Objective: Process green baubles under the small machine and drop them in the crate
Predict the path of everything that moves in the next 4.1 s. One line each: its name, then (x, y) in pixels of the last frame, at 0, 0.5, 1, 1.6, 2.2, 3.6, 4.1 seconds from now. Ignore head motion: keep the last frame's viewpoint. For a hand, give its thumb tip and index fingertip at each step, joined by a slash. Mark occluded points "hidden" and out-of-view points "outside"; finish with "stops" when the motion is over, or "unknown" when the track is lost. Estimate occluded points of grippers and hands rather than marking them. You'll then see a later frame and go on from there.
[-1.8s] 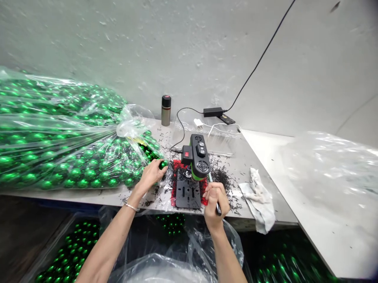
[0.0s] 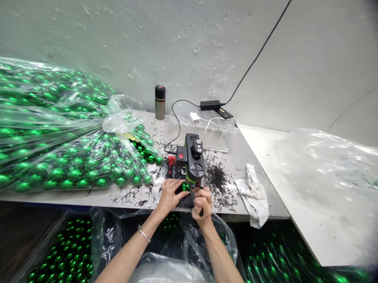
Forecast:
small drill press with black lever: (201, 201) (216, 201) stops
shiny green bauble: (185, 187) (183, 210) hidden hidden hidden hidden hidden
shiny green bauble: hidden hidden hidden (170, 178) (185, 185) (173, 223) hidden
shiny green bauble: hidden hidden hidden hidden hidden (154, 164) (167, 167)
left hand: (188, 190)/(186, 181) (187, 216)/(185, 199) (161, 160)/(162, 158) (172, 177)/(173, 173) (188, 188)/(186, 180) (166, 180)/(167, 170) (168, 170)/(169, 164)
right hand: (201, 200)/(194, 203) (213, 187)/(206, 201) (211, 190)/(203, 200) (210, 191)/(203, 203) (209, 192)/(202, 202) (211, 192)/(203, 203) (212, 189)/(204, 201)

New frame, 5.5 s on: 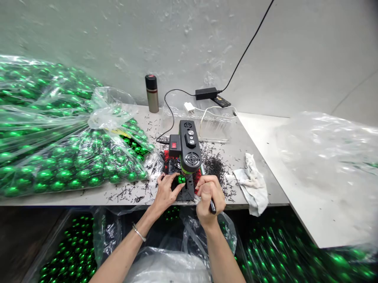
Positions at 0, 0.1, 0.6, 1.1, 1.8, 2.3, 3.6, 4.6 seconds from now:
small drill press with black lever: (210, 197) (210, 198) (209, 198) (209, 198) (202, 198) (200, 196) (209, 196) (207, 197)
shiny green bauble: hidden hidden hidden hidden hidden hidden (150, 155) (182, 180)
left hand: (181, 183)/(180, 176) (182, 182)/(180, 176) (176, 178)/(174, 172) (180, 183)/(180, 175) (181, 183)/(180, 176) (182, 183)/(181, 176) (151, 151)/(152, 148) (183, 182)/(183, 175)
right hand: (205, 185)/(198, 197) (205, 186)/(197, 198) (204, 187)/(197, 198) (204, 186)/(197, 198) (201, 195)/(193, 200) (198, 194)/(191, 198) (206, 184)/(198, 195) (204, 188)/(196, 198)

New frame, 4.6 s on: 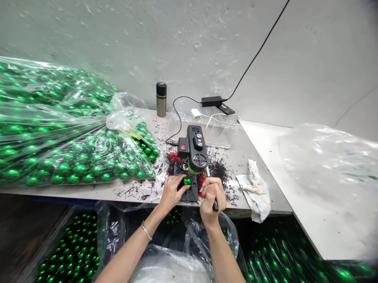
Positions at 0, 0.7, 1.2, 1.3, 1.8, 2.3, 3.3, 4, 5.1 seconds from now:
small drill press with black lever: (213, 197) (205, 197) (217, 194) (214, 195) (212, 196) (213, 195) (212, 196) (211, 197) (207, 199)
shiny green bauble: (187, 182) (187, 182) (184, 199) (183, 212) hidden hidden hidden hidden hidden
shiny green bauble: hidden hidden hidden hidden (160, 156) (173, 176) (185, 180) (182, 180) (187, 183)
left hand: (188, 184)/(187, 176) (188, 184)/(187, 177) (186, 201)/(182, 183) (179, 193)/(174, 176) (163, 159)/(162, 155) (174, 175)/(175, 170) (187, 183)/(185, 181) (182, 183)/(183, 174) (188, 185)/(187, 177)
right hand: (210, 187)/(202, 196) (204, 195)/(196, 198) (213, 181)/(205, 191) (213, 183)/(205, 192) (211, 185)/(204, 196) (211, 186)/(203, 196) (210, 187)/(201, 196) (208, 188)/(201, 197) (207, 195)/(197, 199)

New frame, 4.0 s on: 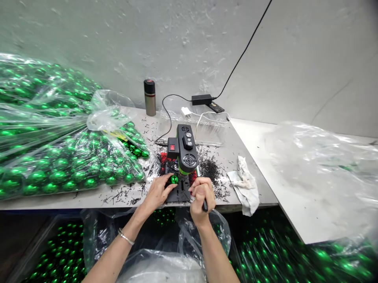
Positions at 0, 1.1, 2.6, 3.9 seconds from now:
left hand: (174, 183)/(175, 175) (180, 185)/(179, 176) (150, 156)/(150, 154) (163, 177)/(165, 179)
right hand: (199, 188)/(192, 197) (199, 194)/(189, 199) (201, 187)/(195, 198) (199, 186)/(196, 187)

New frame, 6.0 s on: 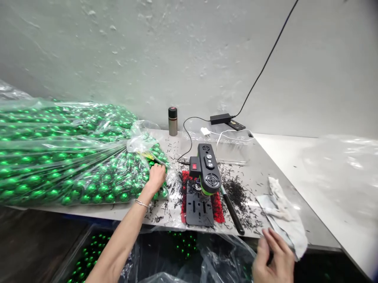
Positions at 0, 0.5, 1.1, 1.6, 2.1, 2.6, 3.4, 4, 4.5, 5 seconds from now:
small drill press with black lever: (234, 215) (234, 215) (234, 215) (233, 216) (222, 224) (220, 223) (230, 221) (231, 221) (233, 218) (233, 222)
shiny green bauble: hidden (166, 181) (197, 200) (200, 202) (200, 202) (200, 202) hidden hidden hidden hidden
shiny green bauble: hidden hidden hidden hidden hidden hidden hidden (177, 185) (194, 198) (200, 202)
left hand: (164, 173)/(165, 171) (168, 180)/(169, 175) (199, 202)/(198, 194) (202, 205)/(201, 197) (202, 206)/(200, 197) (202, 205)/(200, 197) (172, 182)/(171, 175) (178, 182)/(180, 178) (195, 199)/(192, 193) (202, 205)/(200, 197)
right hand: (257, 238)/(261, 228) (226, 238)/(222, 227) (221, 251)/(215, 237) (224, 220)/(228, 207) (221, 225)/(212, 226) (217, 223)/(211, 225) (225, 208)/(219, 221) (226, 209)/(221, 223) (227, 204)/(223, 220) (225, 210)/(220, 223)

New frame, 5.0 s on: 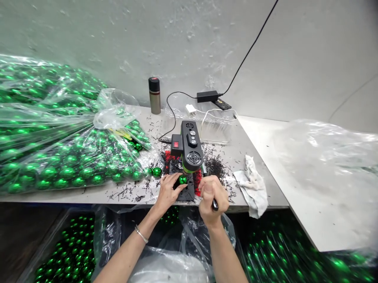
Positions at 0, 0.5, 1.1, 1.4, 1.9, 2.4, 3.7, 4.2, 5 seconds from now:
small drill press with black lever: (212, 196) (202, 198) (212, 192) (209, 194) (216, 188) (213, 193) (202, 198) (212, 190) (209, 193)
shiny green bauble: (182, 180) (183, 181) (177, 195) (166, 231) hidden hidden hidden hidden hidden
shiny green bauble: (157, 172) (157, 172) (157, 172) (162, 174) (172, 176) (180, 181) (183, 179) (175, 199) hidden
shiny green bauble: hidden hidden hidden hidden (148, 170) (148, 170) (148, 170) (152, 170) (160, 171)
left hand: (184, 182)/(183, 175) (184, 183)/(184, 176) (179, 199)/(176, 184) (154, 175)/(163, 167) (176, 179)/(173, 172) (181, 184)/(180, 175) (184, 183)/(183, 175) (159, 179)/(162, 171) (162, 168)/(165, 163)
right hand: (206, 186)/(200, 197) (200, 198)/(193, 201) (207, 182)/(201, 195) (205, 186)/(199, 200) (210, 176)/(202, 189) (208, 182)/(201, 194) (201, 194)/(195, 201) (208, 179)/(201, 192) (206, 184)/(201, 198)

